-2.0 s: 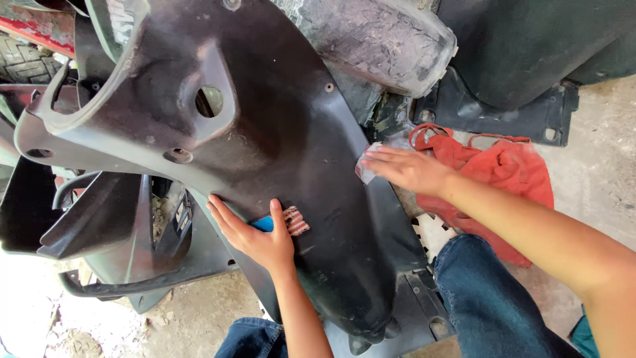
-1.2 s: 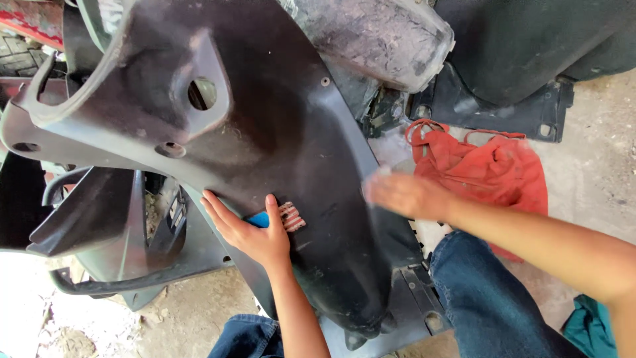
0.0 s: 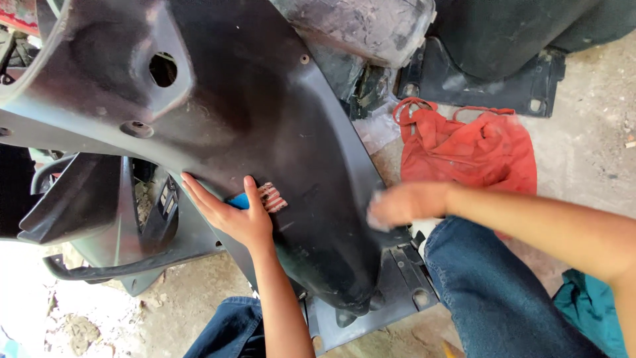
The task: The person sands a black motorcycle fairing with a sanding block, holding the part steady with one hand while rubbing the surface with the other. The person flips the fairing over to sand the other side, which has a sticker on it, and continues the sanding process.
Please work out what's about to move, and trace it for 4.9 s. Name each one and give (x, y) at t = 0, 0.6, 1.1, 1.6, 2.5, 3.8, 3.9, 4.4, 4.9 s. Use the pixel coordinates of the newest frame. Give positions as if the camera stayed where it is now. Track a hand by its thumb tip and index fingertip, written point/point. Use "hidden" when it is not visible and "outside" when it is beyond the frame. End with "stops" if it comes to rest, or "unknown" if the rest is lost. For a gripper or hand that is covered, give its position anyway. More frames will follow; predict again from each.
small piece of sandpaper: (378, 211) (400, 235) (370, 199) (364, 170) (349, 142) (280, 88) (265, 94) (275, 79) (258, 81)
left hand: (250, 175)/(184, 175) (248, 174)/(180, 176) (249, 173)/(184, 173) (249, 169)/(187, 169) (246, 170)/(186, 169) (248, 165)/(192, 165) stops
right hand: (395, 214)/(377, 214) (414, 238)/(396, 235) (388, 205)/(370, 200) (380, 190)/(366, 188) (347, 137)/(341, 128) (276, 104)/(278, 98) (269, 110)/(267, 99) (273, 94)/(275, 92) (258, 95)/(264, 84)

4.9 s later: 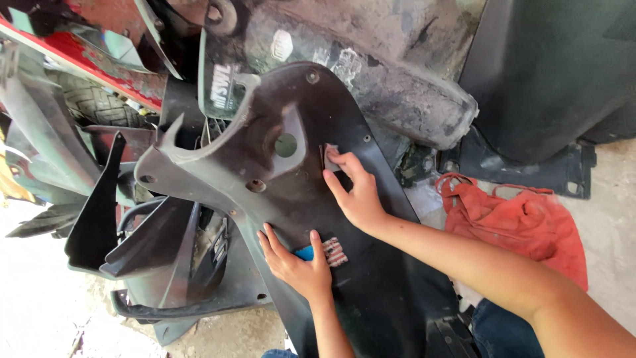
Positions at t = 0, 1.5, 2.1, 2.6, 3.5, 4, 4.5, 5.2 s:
small piece of sandpaper: (332, 157) (360, 178) (348, 210) (375, 183) (344, 216) (353, 172) (323, 209) (300, 192)
left hand: (315, 231)/(265, 227) (315, 233)/(265, 229) (315, 232)/(264, 228) (315, 233)/(264, 229) (315, 233)/(265, 228) (317, 232)/(267, 227) (298, 238)/(266, 226) (295, 239)/(266, 227)
right hand: (331, 169)/(336, 159) (352, 196)/(355, 185) (352, 226)/(354, 209) (368, 203)/(371, 191) (347, 231)/(349, 214) (347, 202)/(348, 186) (332, 230)/(322, 214) (313, 204)/(299, 193)

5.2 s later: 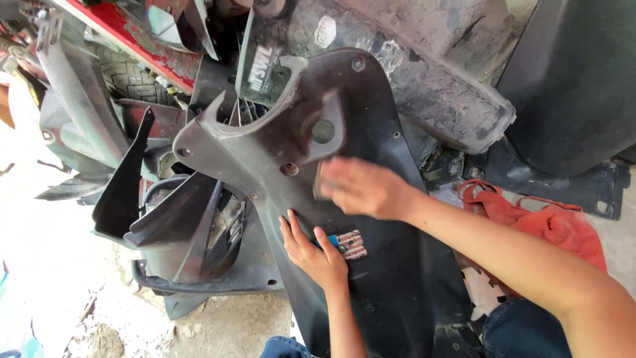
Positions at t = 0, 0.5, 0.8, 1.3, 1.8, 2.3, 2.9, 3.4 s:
small piece of sandpaper: (327, 180) (328, 168) (323, 183) (313, 149) (324, 176) (328, 196) (340, 218) (366, 211)
right hand: (338, 194)/(327, 181) (345, 194)/(329, 183) (340, 196)/(331, 190) (322, 181)/(308, 170) (341, 188)/(328, 179) (347, 213)/(326, 204) (353, 245)/(339, 231) (371, 233)/(361, 219)

